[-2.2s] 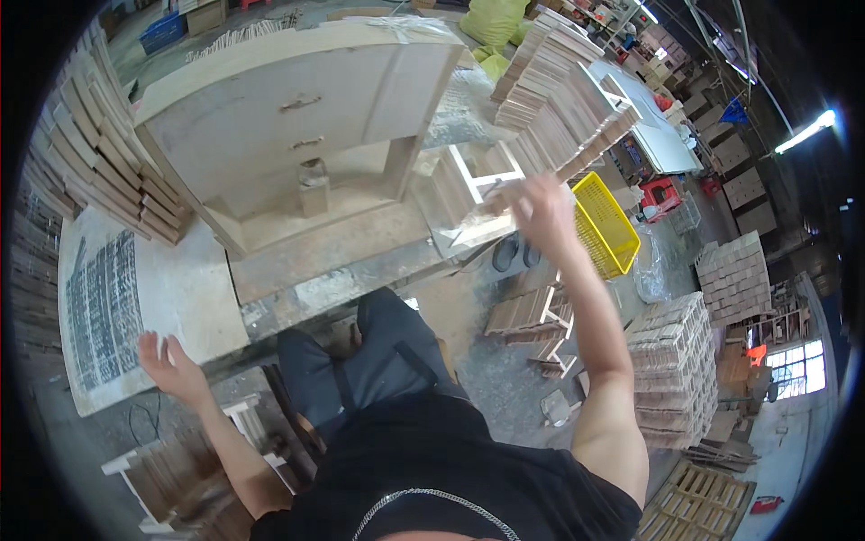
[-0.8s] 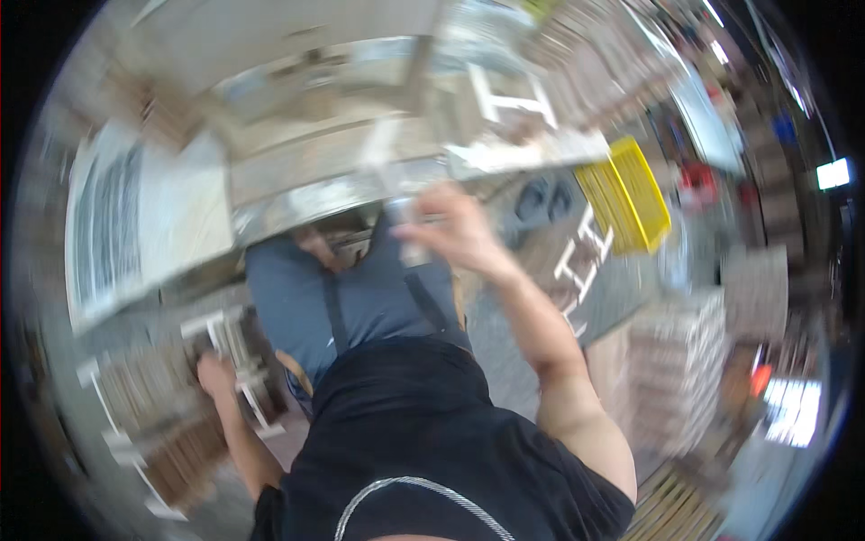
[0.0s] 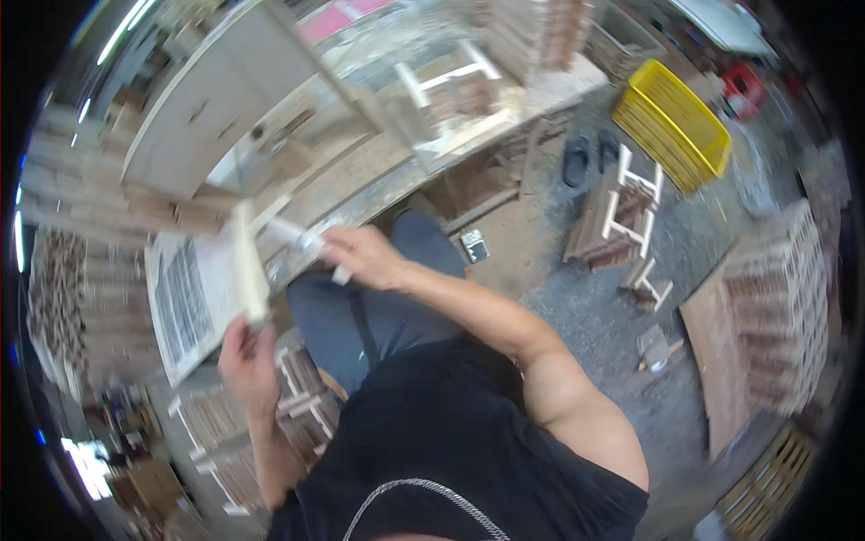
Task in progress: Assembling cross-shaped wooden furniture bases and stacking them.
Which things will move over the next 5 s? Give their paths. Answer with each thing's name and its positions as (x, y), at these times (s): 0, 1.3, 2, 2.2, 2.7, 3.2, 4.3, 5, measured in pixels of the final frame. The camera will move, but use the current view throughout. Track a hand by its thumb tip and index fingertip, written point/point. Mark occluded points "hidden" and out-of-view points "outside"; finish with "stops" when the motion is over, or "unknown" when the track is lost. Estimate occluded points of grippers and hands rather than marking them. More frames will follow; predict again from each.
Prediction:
H-shaped wooden frame: (300, 237) (311, 223) (302, 146) (311, 126) (313, 128) (308, 125) (221, 280) (221, 280)
H-shaped wooden frame: (250, 268) (316, 222) (289, 157) (289, 144) (290, 147) (287, 139) (222, 284) (222, 284)
H-shaped wooden frame: hidden hidden hidden hidden hidden hidden (307, 383) (219, 389)
left hand: (265, 331)/(253, 312) (307, 237)/(316, 238) (289, 174)/(286, 182) (289, 152)/(285, 162) (290, 154)/(285, 162) (284, 153)/(281, 162) (312, 391)/(309, 393) (242, 391)/(239, 380)
right hand: (328, 251)/(328, 252) (336, 223)/(337, 234) (321, 158)/(335, 147) (318, 138)/(335, 128) (321, 139)/(340, 129) (315, 138)/(335, 130) (288, 258)/(279, 250) (499, 75)/(497, 64)

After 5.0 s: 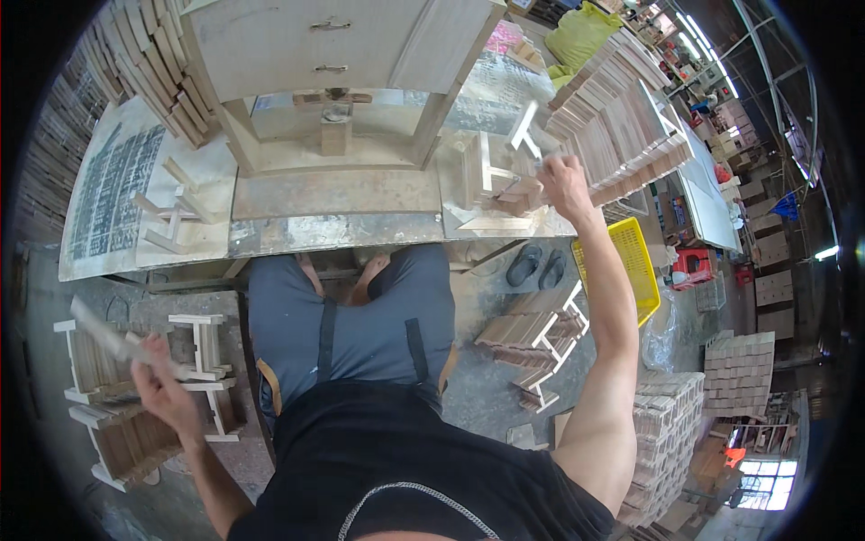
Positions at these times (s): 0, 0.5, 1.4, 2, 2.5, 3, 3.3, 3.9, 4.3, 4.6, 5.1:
H-shaped wooden frame: (532, 146) (350, 263) (323, 165) (351, 118) (356, 121) (264, 210) (157, 187) (178, 206) (182, 200) stops
H-shaped wooden frame: (128, 346) (342, 296) (322, 160) (324, 116) (323, 119) (267, 214) (147, 184) (173, 207) stops
H-shaped wooden frame: hidden hidden hidden hidden hidden hidden hidden hidden hidden (500, 180) (527, 176)
left hand: (155, 359)/(153, 343) (344, 312)/(342, 292) (308, 200)/(313, 188) (325, 128)/(318, 131) (325, 131)/(319, 132) (245, 194)/(254, 207) (137, 249)/(144, 247) (192, 235)/(172, 237) (184, 232)/(171, 233) (182, 235)/(166, 227) (184, 330)/(169, 332)
right hand: (537, 180)/(541, 170) (387, 290)/(381, 269) (359, 182)/(341, 187) (347, 132)/(367, 132) (347, 135)/(365, 128) (357, 216)/(323, 191) (206, 175)/(200, 159) (207, 217)/(216, 187) (225, 222)/(235, 201) (474, 189)/(471, 170) (543, 176)/(544, 167)

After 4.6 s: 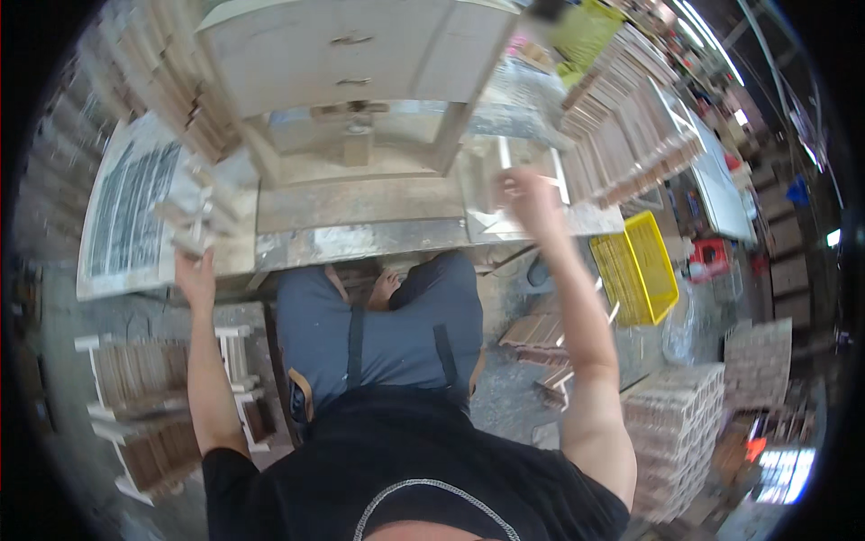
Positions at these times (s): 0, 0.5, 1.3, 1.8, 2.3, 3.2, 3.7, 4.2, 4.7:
H-shaped wooden frame: (527, 189) (549, 186) (303, 281) (325, 308) (349, 238) (384, 131) (333, 175) (168, 190) (177, 193)
H-shaped wooden frame: hidden (230, 390) (188, 385) (338, 312) (347, 241) (348, 131) (330, 171) (159, 192) (177, 200)
left hand: (209, 248)/(192, 240) (213, 341)/(198, 342) (223, 395)/(214, 387) (336, 326)/(337, 328) (334, 271)/(340, 263) (352, 142)/(337, 147) (325, 173)/(318, 178) (190, 237)/(171, 241) (208, 235)/(199, 237)
right hand: (502, 199)/(499, 180) (567, 182)/(568, 174) (341, 297)/(340, 286) (361, 318)/(355, 309) (378, 240)/(361, 256) (378, 148)/(408, 157) (386, 196)/(391, 186) (225, 165)/(223, 150) (219, 163)/(213, 155)

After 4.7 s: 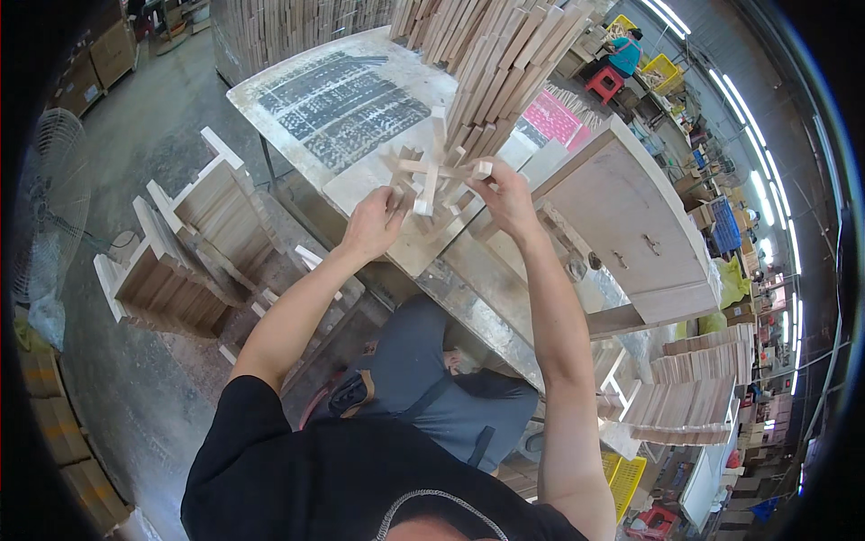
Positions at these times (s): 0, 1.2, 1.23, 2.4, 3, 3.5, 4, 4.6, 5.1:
H-shaped wooden frame: (438, 169) (434, 202) (438, 199) (425, 191) stops
H-shaped wooden frame: (432, 173) (432, 198) (436, 195) (422, 194) stops
H-shaped wooden frame: hidden hidden hidden (617, 392) (561, 369) (485, 383) (512, 371) (564, 319) (584, 287)
H-shaped wooden frame: hidden hidden hidden (277, 338) (233, 324) (495, 407) (513, 374) (575, 327) (568, 266)
left hand: (403, 212)/(392, 202) (424, 221)/(392, 209) (426, 222)/(395, 208) (293, 331)/(276, 317) (241, 348)/(242, 341) (455, 396)/(457, 383) (489, 364)/(481, 366) (530, 305)/(526, 309) (553, 266)/(541, 262)
right hand: (472, 181)/(472, 170) (434, 217)/(456, 204) (432, 219)/(457, 204) (620, 398)/(624, 396) (532, 400)/(545, 395) (475, 400)/(471, 390) (507, 376)/(490, 379) (579, 330)/(536, 324) (593, 285)/(575, 277)

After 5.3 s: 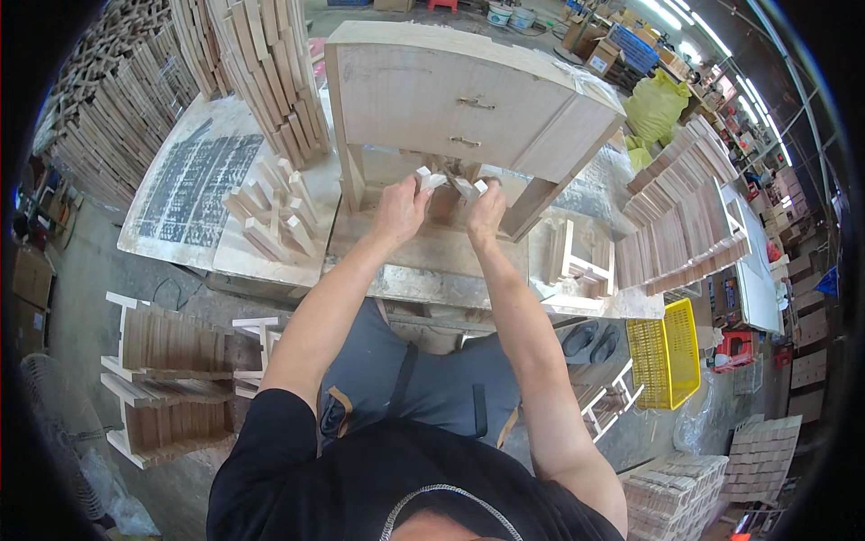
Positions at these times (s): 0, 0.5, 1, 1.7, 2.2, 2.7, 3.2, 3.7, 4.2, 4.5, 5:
H-shaped wooden frame: (465, 187) (460, 203) (342, 247) (269, 200) (268, 217) stops
H-shaped wooden frame: (434, 180) (448, 190) (343, 252) (265, 198) (264, 216) (272, 224) stops
H-shaped wooden frame: hidden hidden hidden hidden hidden hidden (588, 274) (606, 246) (542, 285) (392, 298) (427, 338)
H-shaped wooden frame: hidden hidden hidden hidden hidden hidden hidden (264, 418) (259, 413) (265, 389) (440, 344)
left hand: (428, 191)/(418, 194) (427, 202)/(413, 201) (287, 244)/(281, 240) (292, 251)/(263, 229) (308, 246)/(267, 231) (304, 246)/(273, 230) (248, 315)/(225, 305) (270, 409)/(251, 406) (264, 407)/(259, 402) (296, 423)/(297, 409) (419, 368)/(417, 359)
right hand: (487, 183)/(478, 185) (488, 195)/(477, 202) (418, 252)/(411, 237) (316, 176)/(330, 177) (309, 168)/(325, 171) (336, 201)/(343, 191) (594, 276)/(600, 259) (614, 263)/(620, 264) (537, 320)/(540, 304) (409, 329)/(413, 318) (446, 362)/(441, 348)

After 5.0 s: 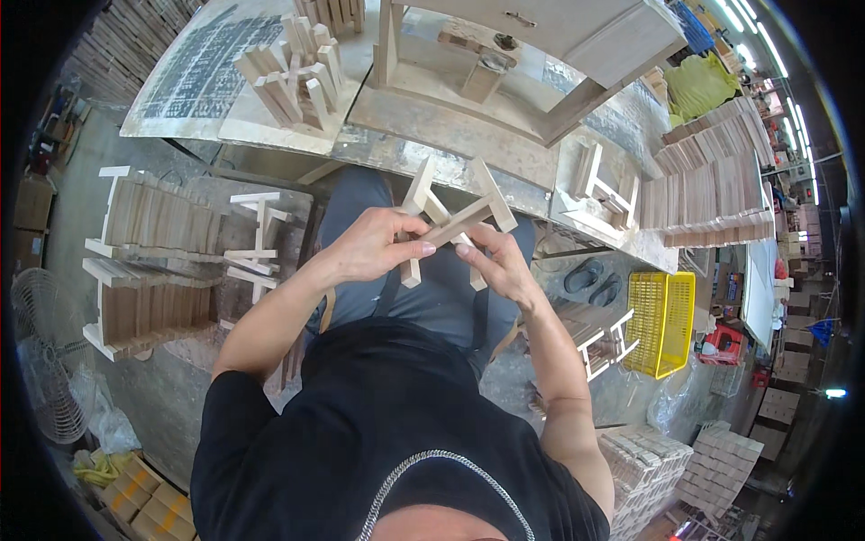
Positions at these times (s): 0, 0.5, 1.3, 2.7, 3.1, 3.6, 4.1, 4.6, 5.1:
H-shaped wooden frame: (442, 219) (439, 223) (479, 114) (424, 118) (335, 22) (304, 21) (307, 47) (315, 49) (319, 46)
H-shaped wooden frame: (457, 225) (448, 224) (477, 113) (435, 119) (331, 29) (300, 25) (304, 47) (312, 49) (317, 45)
left hand: (429, 247)/(428, 239) (428, 237)/(427, 249) (442, 127)/(438, 118) (391, 95)/(397, 110) (310, 114)/(264, 96) (312, 113)/(274, 89) (312, 116)/(280, 93) (262, 31)/(306, 29) (265, 26)/(313, 30)
right hand: (458, 248)/(454, 233) (452, 245)/(443, 241) (478, 155)/(495, 137) (500, 170)/(485, 139) (396, 26)/(400, 10) outside (338, 17)/(352, 13) (339, 22)/(354, 18) (345, 15)/(355, 13)

